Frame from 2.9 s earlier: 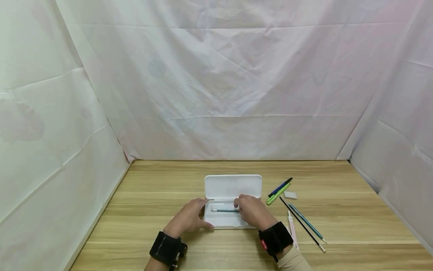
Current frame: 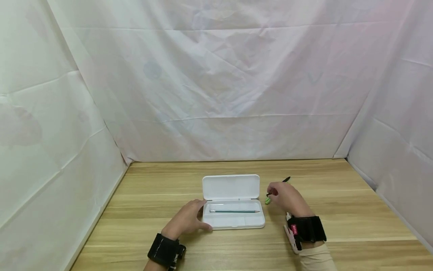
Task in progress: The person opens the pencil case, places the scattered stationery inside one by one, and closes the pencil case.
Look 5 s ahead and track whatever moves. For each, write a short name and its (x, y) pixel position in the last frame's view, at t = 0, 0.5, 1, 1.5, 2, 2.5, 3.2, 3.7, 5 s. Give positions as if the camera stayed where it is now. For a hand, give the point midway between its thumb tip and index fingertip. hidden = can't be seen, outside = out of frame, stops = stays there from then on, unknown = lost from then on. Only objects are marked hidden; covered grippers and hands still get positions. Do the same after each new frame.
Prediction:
blue-teal pencil: hidden hidden (303, 219) (303, 219) (303, 219) (303, 219) (305, 218) (304, 211) (292, 196)
right hand: (270, 198) (280, 196) (288, 201) (297, 206) (300, 212) (302, 216) (302, 216) (301, 208) (287, 190)

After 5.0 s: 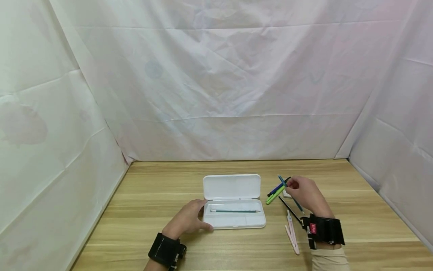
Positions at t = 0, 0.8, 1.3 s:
blue-teal pencil: (293, 196) (288, 194) (285, 192)

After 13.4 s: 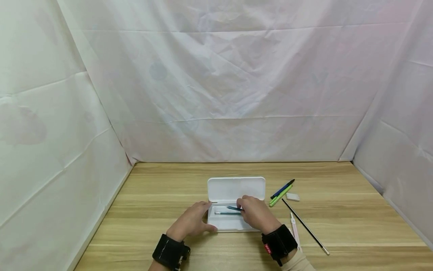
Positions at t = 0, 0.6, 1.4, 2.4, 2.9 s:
right hand: (240, 212) (240, 213) (239, 215) (242, 211) (247, 206)

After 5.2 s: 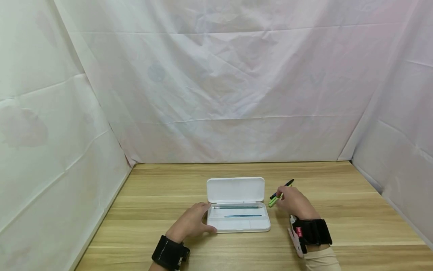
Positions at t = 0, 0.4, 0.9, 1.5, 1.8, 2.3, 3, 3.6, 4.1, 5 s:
black pencil with white eraser tip: hidden hidden (288, 208) (288, 208) (288, 208) (288, 208) (299, 220) (300, 221) (300, 216) (299, 207)
right hand: (279, 203) (282, 204) (286, 206) (290, 210) (290, 211) (294, 214) (299, 217) (300, 218) (296, 209) (293, 201)

